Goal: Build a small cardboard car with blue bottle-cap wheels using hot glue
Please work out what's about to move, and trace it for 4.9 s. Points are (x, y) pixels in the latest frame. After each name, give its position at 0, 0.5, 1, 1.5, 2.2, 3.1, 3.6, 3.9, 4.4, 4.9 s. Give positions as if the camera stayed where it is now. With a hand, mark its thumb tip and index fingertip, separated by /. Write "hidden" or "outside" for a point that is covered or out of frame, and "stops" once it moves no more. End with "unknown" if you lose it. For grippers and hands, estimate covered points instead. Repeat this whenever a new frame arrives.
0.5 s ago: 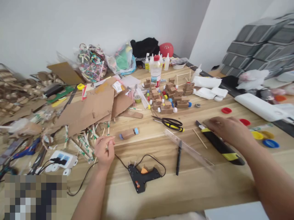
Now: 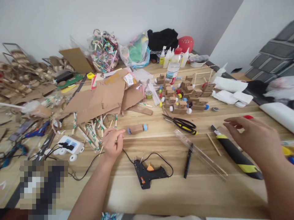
brown cardboard strip: (142, 110) (142, 110) (142, 110) (142, 110) (142, 116) (143, 134) (145, 129) (127, 119) (123, 119) (122, 121)
left hand: (119, 132)/(127, 132) (121, 130)/(127, 129) (119, 128)/(125, 126) (121, 128)/(126, 128) (123, 126)/(126, 123) (133, 130)/(129, 136) (140, 135)/(134, 137) (129, 128)/(122, 128) (129, 129)/(122, 126) (132, 131)/(125, 126)

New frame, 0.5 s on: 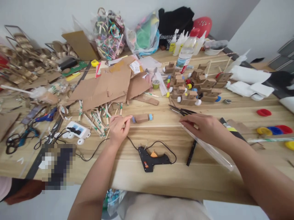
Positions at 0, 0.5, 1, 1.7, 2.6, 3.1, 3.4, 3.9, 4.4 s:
brown cardboard strip: (147, 100) (147, 100) (147, 100) (148, 106) (149, 122) (152, 117) (133, 108) (129, 107) (128, 109)
left hand: (127, 118)/(132, 118) (125, 117)/(130, 115) (127, 117)/(132, 117) (129, 115)/(131, 112) (140, 119)/(134, 125) (146, 124)/(139, 126) (135, 117)/(128, 116) (135, 118)/(127, 115) (138, 119)/(131, 115)
right hand: (182, 122)/(179, 127) (169, 120)/(168, 127) (159, 109)/(158, 113) (158, 107)/(153, 110) (155, 120)/(168, 128) (177, 106)/(181, 112) unknown

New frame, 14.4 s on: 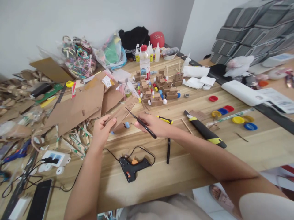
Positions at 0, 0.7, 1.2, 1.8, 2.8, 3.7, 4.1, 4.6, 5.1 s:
brown cardboard strip: (122, 112) (126, 111) (126, 112) stops
black scissors: (142, 123) (141, 125) (139, 128) stops
left hand: (117, 119)/(114, 123) (120, 118)/(116, 125) (122, 119)/(115, 128) (122, 119)/(117, 129) (124, 119)/(120, 127) stops
right hand: (127, 122)/(142, 126) (129, 126)/(141, 128) (127, 129)/(142, 132) (125, 131)/(141, 134) (123, 133)/(139, 133) (123, 132)/(140, 133) stops

